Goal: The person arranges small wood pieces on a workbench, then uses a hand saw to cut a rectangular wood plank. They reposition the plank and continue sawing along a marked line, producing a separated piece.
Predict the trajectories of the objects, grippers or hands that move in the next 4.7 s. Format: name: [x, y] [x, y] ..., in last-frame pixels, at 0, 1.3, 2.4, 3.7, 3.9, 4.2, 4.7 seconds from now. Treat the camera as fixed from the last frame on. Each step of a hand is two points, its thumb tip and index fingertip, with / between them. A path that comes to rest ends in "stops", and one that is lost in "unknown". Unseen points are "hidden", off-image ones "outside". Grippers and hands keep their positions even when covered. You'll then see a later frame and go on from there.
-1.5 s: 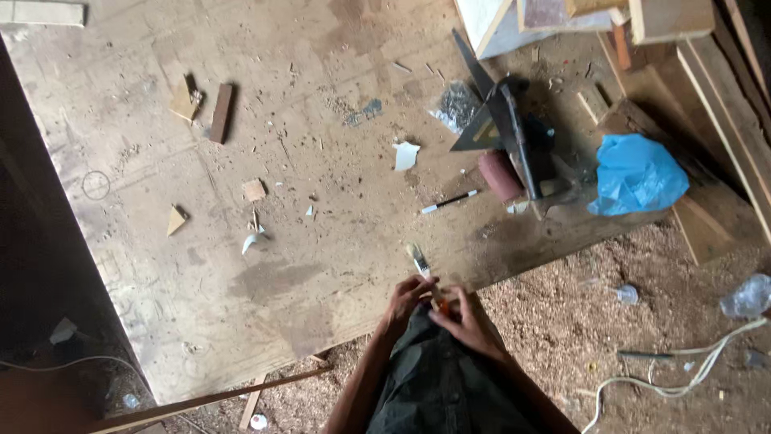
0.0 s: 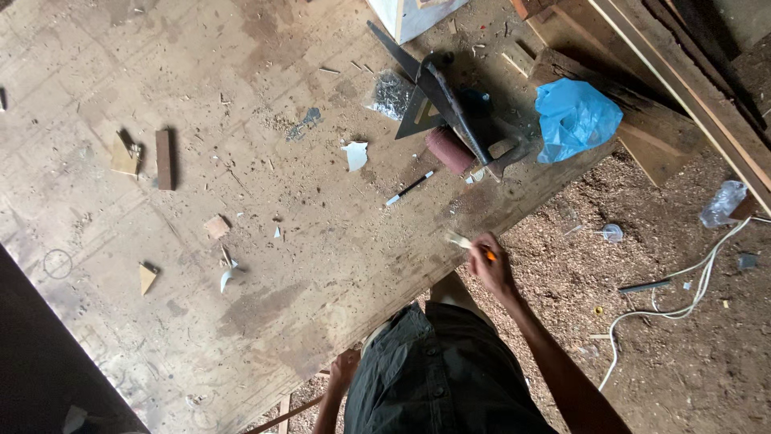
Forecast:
paintbrush with orange-tipped handle: [471, 246] [446, 260] [475, 236] [472, 230] [469, 240] [469, 234] [486, 245]
left hand: [367, 345]/[367, 342] [364, 319]/[364, 321] [361, 313]/[360, 314] [373, 319]/[371, 322] [374, 317]/[372, 320] stops
right hand: [472, 248]/[471, 250] [449, 256]/[453, 260] [468, 233]/[480, 231] [462, 229]/[472, 226] [464, 239]/[476, 239] [473, 232]/[475, 229] [485, 246]/[493, 247]

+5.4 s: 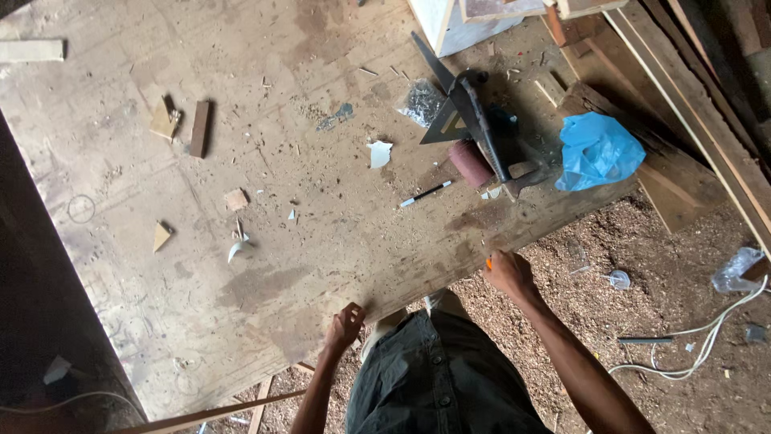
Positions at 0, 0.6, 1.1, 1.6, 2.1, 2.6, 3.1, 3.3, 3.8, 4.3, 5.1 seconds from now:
paintbrush with orange-tipped handle: [488, 257] [448, 257] [451, 232] [454, 222] [428, 224] [430, 196] [393, 197] [366, 231] [375, 200] [375, 195] [362, 237]
left hand: [364, 305]/[365, 309] [368, 297]/[368, 300] [371, 299]/[371, 300] [361, 300]/[362, 302] [365, 298]/[369, 302] [368, 296]/[373, 299] [365, 291]/[369, 293] [366, 288]/[371, 291] [367, 285]/[369, 287] [366, 278]/[370, 280] [363, 270]/[367, 272]
right hand: [487, 267]/[485, 250] [455, 243]/[457, 247] [455, 226]/[461, 222] [456, 233]/[458, 226] [439, 225]/[443, 221] [446, 200]/[448, 195] [415, 197]/[417, 191] [396, 228]/[396, 217] [401, 191]/[402, 188] [401, 187]/[403, 183] [387, 217]/[389, 219]

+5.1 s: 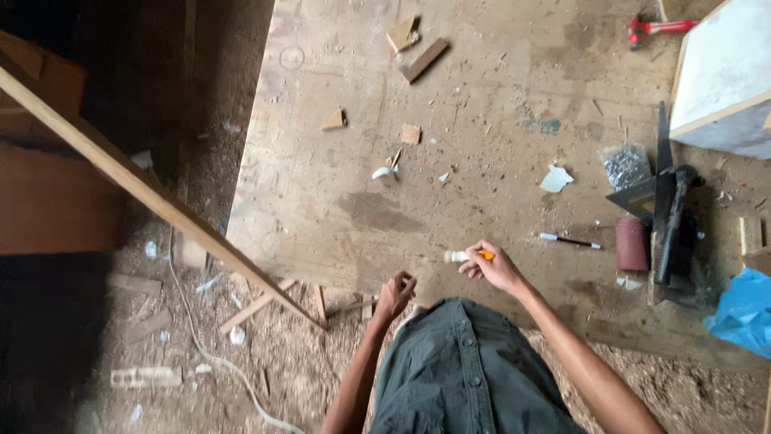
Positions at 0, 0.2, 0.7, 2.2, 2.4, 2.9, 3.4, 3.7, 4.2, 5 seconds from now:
paintbrush with orange-tipped handle: [467, 256] [491, 236] [472, 271] [602, 308] [674, 286] [724, 240] stops
left hand: [412, 282]/[410, 285] [415, 285]/[413, 288] [419, 289]/[417, 291] [476, 290]/[471, 285] [484, 282]/[478, 279] [529, 260]/[521, 257] [577, 240]/[569, 240] [592, 244]/[585, 243] [669, 200]/[658, 200] [709, 142]/[682, 139]
right hand: [470, 253]/[468, 256] [482, 247]/[488, 242] [470, 270]/[471, 271] [596, 333]/[583, 327] [647, 312]/[635, 303] [613, 255]/[604, 258] outside outside outside outside

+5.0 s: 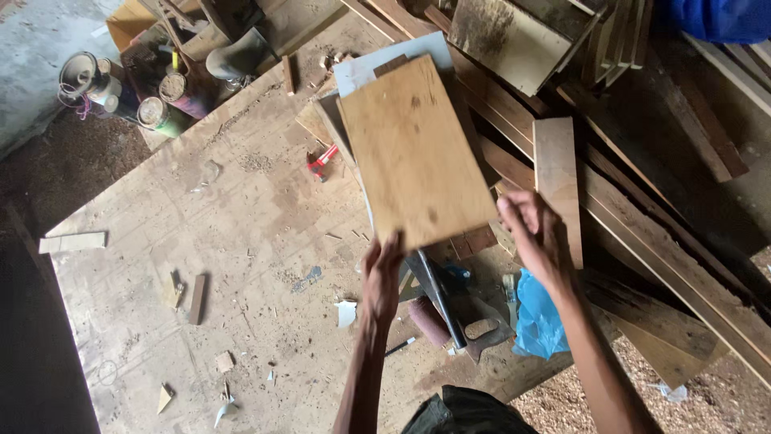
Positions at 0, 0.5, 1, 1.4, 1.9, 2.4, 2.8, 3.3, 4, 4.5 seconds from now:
wide rectangular wooden board: [417, 154] [344, 296] [324, 294] [334, 291] [319, 294] [299, 331] [308, 349] [292, 356] [298, 356] [298, 360]
left hand: [389, 239]/[391, 226] [346, 381]/[354, 355] [339, 381]/[345, 358] [341, 373]/[342, 351] [337, 360]/[335, 343] [297, 349]/[299, 341] [287, 341]/[263, 344] [280, 348]/[258, 331] [287, 370]/[267, 361] [285, 378]/[263, 361]
right hand: [506, 198]/[503, 197] [408, 356]/[417, 345] [402, 341]/[421, 336] [410, 346]/[420, 338] [400, 342]/[413, 334] [379, 343]/[385, 333] [389, 354]/[387, 337] [388, 357]/[391, 340] [390, 345]/[382, 328] [383, 348]/[379, 322]

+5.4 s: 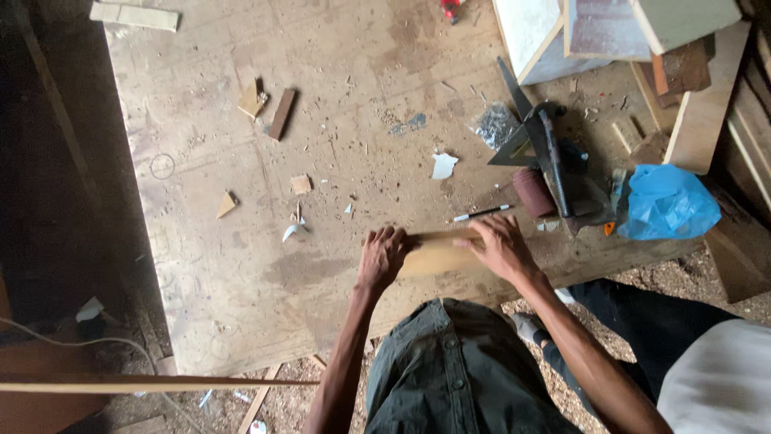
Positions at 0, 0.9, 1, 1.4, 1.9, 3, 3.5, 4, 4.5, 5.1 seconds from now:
wide rectangular wooden board: [441, 251] [420, 266] [422, 263] [423, 274] [429, 275] [435, 258] stops
black claw hammer: [554, 158] [554, 158] [554, 158] [554, 158] [554, 158] [554, 158] [554, 158] [554, 158] [551, 106] [632, 64]
left hand: [418, 244]/[403, 238] [411, 289]/[399, 248] [415, 301]/[405, 256] [419, 322]/[410, 269] [418, 321]/[415, 268] [425, 321]/[420, 280] [430, 326]/[426, 286] [462, 285]/[456, 259] [487, 252]/[481, 235] [489, 231]/[484, 212]
right hand: [456, 244]/[469, 222] [456, 262]/[461, 240] [457, 277]/[460, 247] [469, 299]/[466, 263] [483, 307]/[475, 266] [495, 317]/[480, 276] [497, 327]/[489, 281] [543, 226]/[542, 223] [534, 158]/[558, 142] [595, 138]/[610, 121]

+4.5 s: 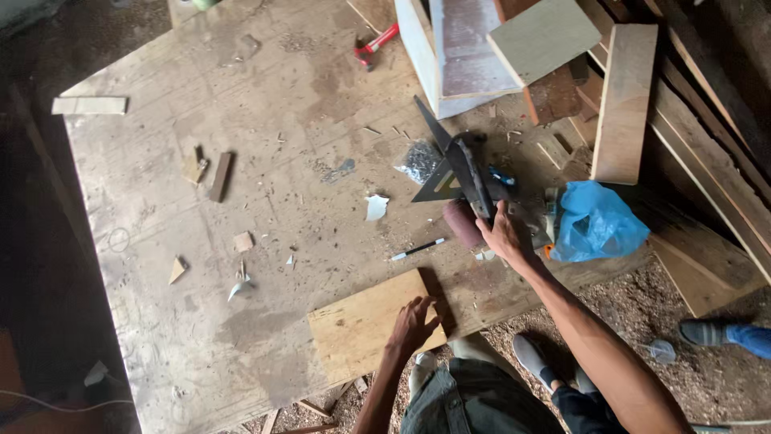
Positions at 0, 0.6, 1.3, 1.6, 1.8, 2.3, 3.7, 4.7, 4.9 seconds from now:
paintbrush with orange-tipped handle: [551, 223] [551, 223] [551, 223] [551, 223] [551, 223] [551, 223] [554, 255] [509, 260] [511, 258]
black claw hammer: [477, 180] [534, 150] [532, 178] stops
hand saw with wooden handle: [461, 168] [461, 168] [496, 171] [478, 193] [486, 200] [424, 301] [383, 284] [375, 280] [377, 280]
left hand: [438, 320]/[432, 302] [438, 299]/[431, 279] [391, 315]/[366, 271] [396, 324]/[372, 279] [399, 323]/[373, 278] [396, 354]/[382, 288] [394, 339]/[395, 322] stops
right hand: [478, 220]/[500, 203] [530, 202]/[540, 186] [520, 262]/[521, 243] [483, 264]/[497, 250] [490, 240]/[494, 242] [467, 368]/[474, 400] [531, 283]/[541, 277] [509, 268]/[512, 260] [507, 265]/[507, 261]

